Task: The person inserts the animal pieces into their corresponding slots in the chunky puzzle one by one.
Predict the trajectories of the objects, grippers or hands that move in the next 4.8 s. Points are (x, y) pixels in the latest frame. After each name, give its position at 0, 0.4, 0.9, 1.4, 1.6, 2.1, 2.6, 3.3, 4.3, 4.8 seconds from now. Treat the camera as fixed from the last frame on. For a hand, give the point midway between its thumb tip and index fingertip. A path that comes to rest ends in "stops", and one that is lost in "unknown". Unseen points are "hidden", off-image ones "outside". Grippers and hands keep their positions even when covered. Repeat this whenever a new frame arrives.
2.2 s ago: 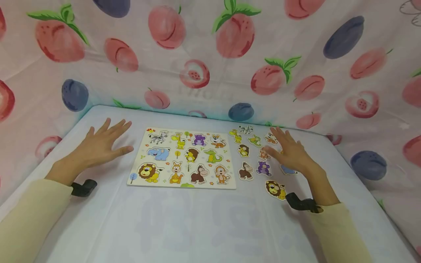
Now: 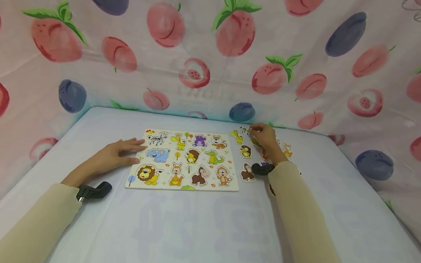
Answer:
zebra puzzle piece: (245, 131) (245, 131) (244, 131) (245, 130) (245, 130) (244, 126) (235, 126) (217, 124) (185, 127) (171, 131)
right hand: (251, 129) (252, 127) (247, 129) (247, 129) (246, 129) (245, 124) (236, 123) (219, 121) (187, 125) (173, 129)

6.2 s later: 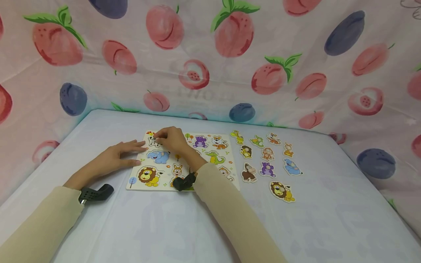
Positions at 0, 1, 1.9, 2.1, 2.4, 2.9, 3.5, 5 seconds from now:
right hand: (157, 138) (156, 139) (160, 139) (163, 135) (169, 127) (186, 124) (207, 123) (239, 127)

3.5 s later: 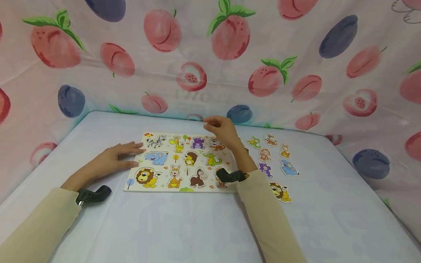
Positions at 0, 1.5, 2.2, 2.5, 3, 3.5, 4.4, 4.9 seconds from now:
yellow giraffe puzzle piece: (235, 139) (235, 139) (234, 138) (234, 138) (234, 138) (234, 138) (233, 134) (229, 130)
right hand: (205, 124) (236, 128) (236, 135) (236, 136) (235, 136) (235, 136) (235, 130) (231, 126)

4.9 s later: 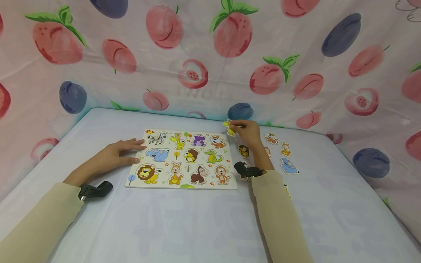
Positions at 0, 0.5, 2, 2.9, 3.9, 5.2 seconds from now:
yellow giraffe puzzle piece: (230, 128) (220, 125) (185, 131) (178, 140) stops
right hand: (232, 124) (222, 122) (186, 127) (179, 135) stops

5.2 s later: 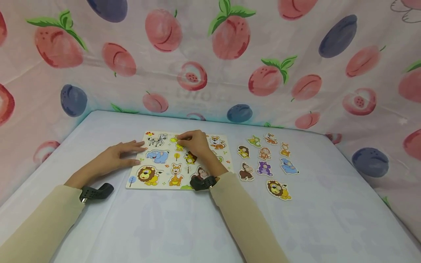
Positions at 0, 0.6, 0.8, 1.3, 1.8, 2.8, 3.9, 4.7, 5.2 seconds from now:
right hand: (179, 140) (179, 140) (179, 141) (179, 140) (180, 138) (216, 128) (255, 149) (265, 163) (265, 166)

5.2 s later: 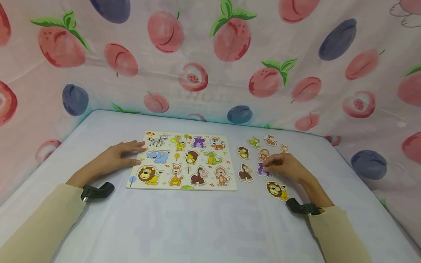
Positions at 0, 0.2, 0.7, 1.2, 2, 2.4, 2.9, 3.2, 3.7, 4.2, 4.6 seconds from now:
purple hippo puzzle piece: (264, 169) (264, 170) (263, 170) (262, 168) (259, 163) (254, 155) (243, 151) (235, 148) (223, 146) (216, 144) (213, 142)
right hand: (264, 167) (264, 168) (263, 168) (262, 166) (260, 161) (255, 153) (244, 148) (236, 145) (224, 144) (216, 142) (213, 139)

